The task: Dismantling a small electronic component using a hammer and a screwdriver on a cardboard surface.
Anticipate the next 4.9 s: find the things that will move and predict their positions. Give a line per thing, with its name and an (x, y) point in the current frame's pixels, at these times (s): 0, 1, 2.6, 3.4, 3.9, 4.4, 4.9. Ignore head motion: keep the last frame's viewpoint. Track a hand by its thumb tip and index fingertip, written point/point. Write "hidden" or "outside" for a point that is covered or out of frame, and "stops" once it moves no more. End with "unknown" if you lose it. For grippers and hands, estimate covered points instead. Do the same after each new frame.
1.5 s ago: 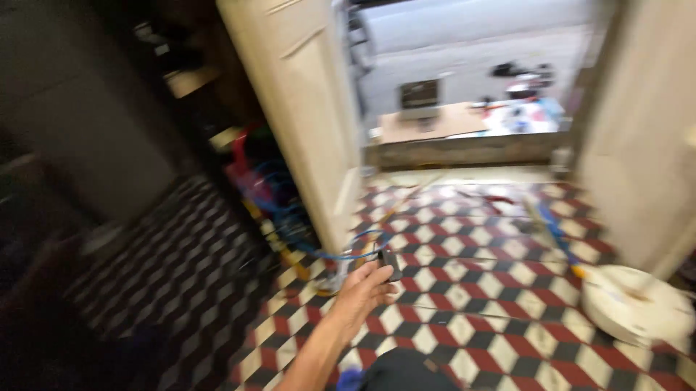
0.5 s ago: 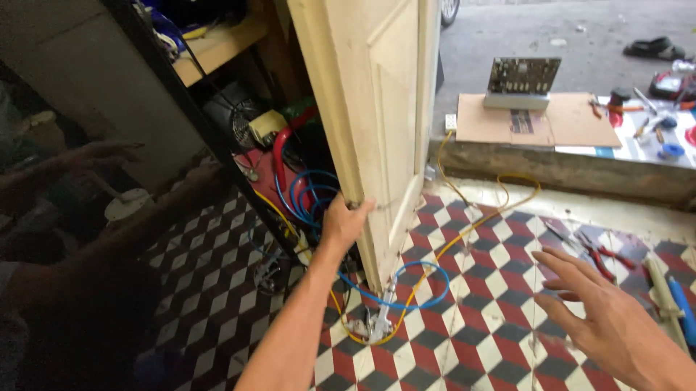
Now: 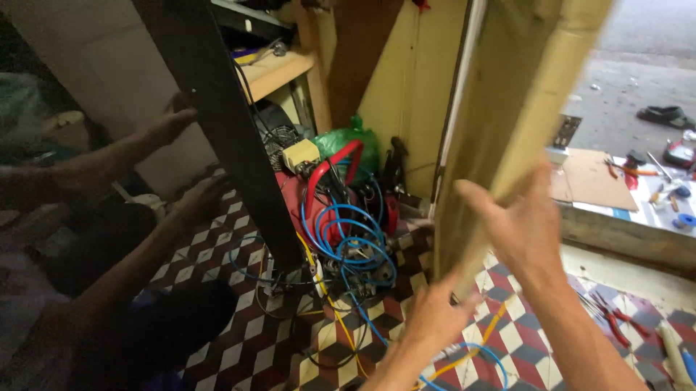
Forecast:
small black component with wires: hidden hidden hidden (382, 228) (436, 244) (481, 257) (522, 270)
cream panelled wooden door: (511, 141) (565, 142) (569, 189) (483, 170) (403, 186) (472, 131) (472, 131)
wooden-handled hammer: (396, 168) (396, 168) (416, 132) (389, 224) (367, 300) (557, 312) outside
left hand: (478, 296)/(469, 270) (427, 189)/(420, 183) (421, 125)/(415, 126) (392, 229)/(384, 216) (369, 307)/(347, 291) (570, 304)/(554, 287) (521, 252)/(523, 253)
right hand: (467, 187)/(521, 156) (589, 200)/(615, 202) (641, 233)/(622, 253) (469, 216)/(509, 177) (430, 205)/(423, 163) (549, 343)/(543, 309) outside

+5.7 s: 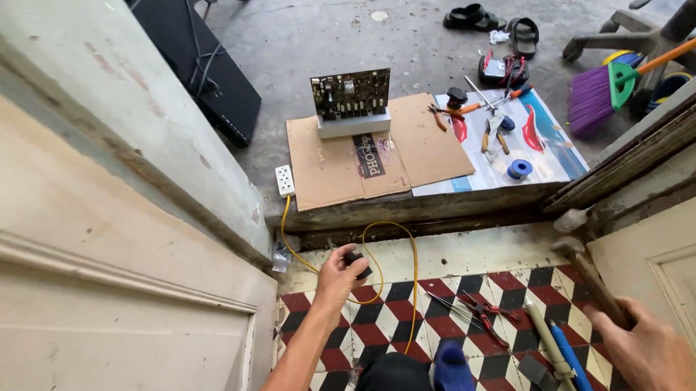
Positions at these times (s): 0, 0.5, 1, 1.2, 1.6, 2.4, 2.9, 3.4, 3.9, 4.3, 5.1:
small black component with wires: (356, 264) (333, 274) (230, 262) (299, 228) (316, 211) (337, 189) (328, 169) (303, 144) (289, 127) (301, 134) (296, 131)
wooden-handled hammer: (594, 285) (483, 170) (475, 159) (474, 162) (491, 164) (482, 182) (447, 159) (406, 132) (327, 107) (328, 131) (339, 149)
flat printed cardboard sheet: (375, 152) (375, 152) (375, 152) (377, 156) (391, 151) (410, 152) (403, 144) stops
left hand: (365, 261)/(356, 248) (340, 269)/(336, 258) (259, 257)/(242, 241) (305, 214)/(295, 212) (322, 194)/(321, 201) (340, 182)/(337, 193) (319, 164)/(323, 176) (300, 137)/(295, 148) (297, 129)/(287, 122) (297, 145)/(300, 132) (294, 124)/(279, 137)
right hand: (586, 309)/(600, 307) (481, 186)/(487, 200) (465, 162)/(467, 169) (462, 166)/(465, 174) (474, 169)/(485, 176) (477, 193)/(484, 192) unknown

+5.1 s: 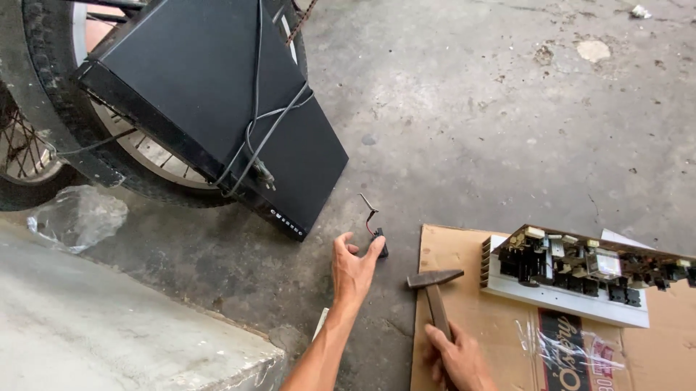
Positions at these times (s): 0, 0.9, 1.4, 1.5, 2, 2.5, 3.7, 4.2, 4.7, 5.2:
small black component with wires: (380, 243) (377, 254) (380, 251) (383, 258) (401, 266) (396, 261) (386, 264) (392, 266) (398, 269) (398, 269)
wooden-handled hammer: (437, 310) (454, 320) (457, 322) (456, 322) (463, 331) (468, 331) (464, 327) (466, 329) (465, 333) (458, 326)
circuit board with aluminium heatsink: (574, 276) (574, 276) (574, 276) (574, 276) (574, 276) (574, 276) (574, 276) (574, 276) (578, 270) (576, 253)
left hand: (380, 240)/(352, 236) (366, 249)/(359, 232) (372, 269)/(359, 260) (382, 283)/(373, 280) (407, 267)/(391, 243) (395, 271)/(391, 244) (377, 264)/(375, 270) (450, 274)/(431, 255) (538, 231)/(539, 205) (538, 198)/(535, 176)

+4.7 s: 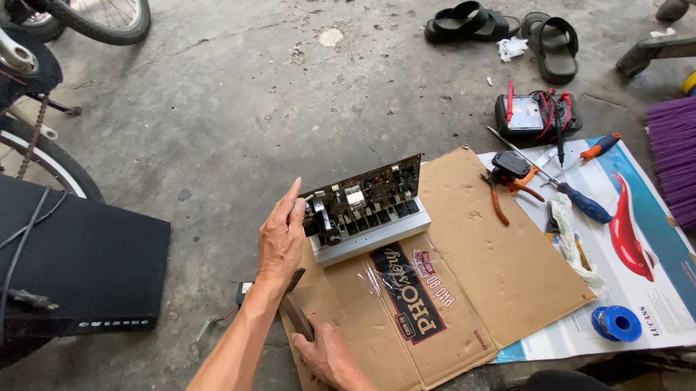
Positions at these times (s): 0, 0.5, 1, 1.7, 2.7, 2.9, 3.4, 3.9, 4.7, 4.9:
wooden-handled hammer: (297, 316) (296, 313) (295, 314) (295, 314) (295, 323) (296, 323) (294, 317) (289, 331) stops
circuit board with aluminium heatsink: (362, 211) (361, 198) (359, 191) (358, 195) (371, 211) (370, 212) (375, 212) (375, 216) (400, 215) (413, 233)
left hand: (301, 203)/(299, 181) (294, 177)/(292, 159) (291, 166)/(291, 152) (308, 184)/(292, 156) (320, 222)/(303, 184) (314, 229)/(286, 181) (306, 230)/(321, 223) (300, 222)/(315, 219) (309, 222)/(321, 258) (312, 239)/(307, 282)
right hand: (295, 333)/(303, 337) (294, 333)/(301, 333) (295, 334)/(304, 332) (295, 337)/(305, 332) (298, 334)/(305, 342) (301, 334)/(309, 343) (304, 335)/(310, 330) (440, 183)/(440, 174) (429, 176)/(443, 192) (454, 175)/(452, 208)

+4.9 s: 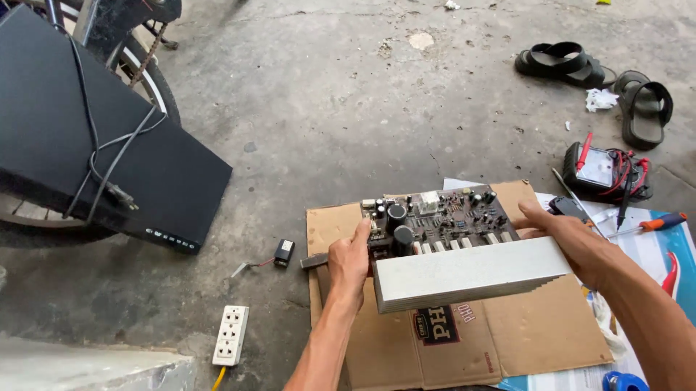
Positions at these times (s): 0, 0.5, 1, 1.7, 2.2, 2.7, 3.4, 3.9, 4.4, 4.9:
small black component with wires: (284, 253) (284, 253) (284, 253) (284, 253) (284, 253) (284, 253) (284, 253) (284, 253) (284, 253) (294, 242)
wooden-handled hammer: (321, 276) (321, 276) (321, 276) (321, 276) (321, 276) (321, 276) (321, 276) (321, 276) (321, 276) (336, 292)
circuit board with aluminium heatsink: (455, 245) (470, 269) (467, 273) (468, 274) (478, 273) (500, 301) (501, 301) (490, 294) (494, 286) (494, 286)
left hand: (366, 220)/(352, 256) (382, 230)/(365, 274) (378, 232)/(364, 275) (381, 234)/(359, 274) (390, 252)/(378, 288) (409, 272)/(417, 260) (429, 267)/(420, 301) (411, 277)/(415, 298) (235, 187)/(240, 204) (297, 254)/(282, 246)
right hand: (519, 203)/(504, 233) (546, 222)/(512, 260) (535, 228)/(514, 268) (535, 232)/(524, 273) (558, 243)/(540, 248) (595, 305)/(601, 295) (567, 273)/(554, 290) (570, 269)/(549, 287) (347, 284)/(364, 292) (335, 313)/(344, 317)

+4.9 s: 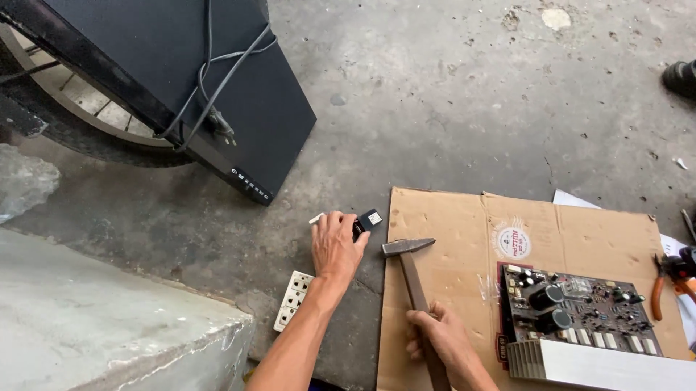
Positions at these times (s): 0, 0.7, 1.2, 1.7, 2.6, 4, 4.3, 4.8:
small black component with wires: (368, 222) (359, 221) (348, 228) (354, 224) (351, 224) (348, 231) stops
wooden-handled hammer: (415, 291) (389, 242) (382, 248) (395, 234) (394, 231) (378, 248) stops
left hand: (367, 235)/(354, 223) (332, 219)/(344, 219) (352, 235)/(346, 226) (352, 234)/(347, 226) (353, 240)/(340, 214) (351, 238)/(344, 230) stops
right hand: (409, 313)/(418, 320) (389, 274)/(391, 246) (385, 278)/(389, 252) (394, 266)/(403, 238) (391, 267)/(398, 244) (384, 278)/(387, 253) stops

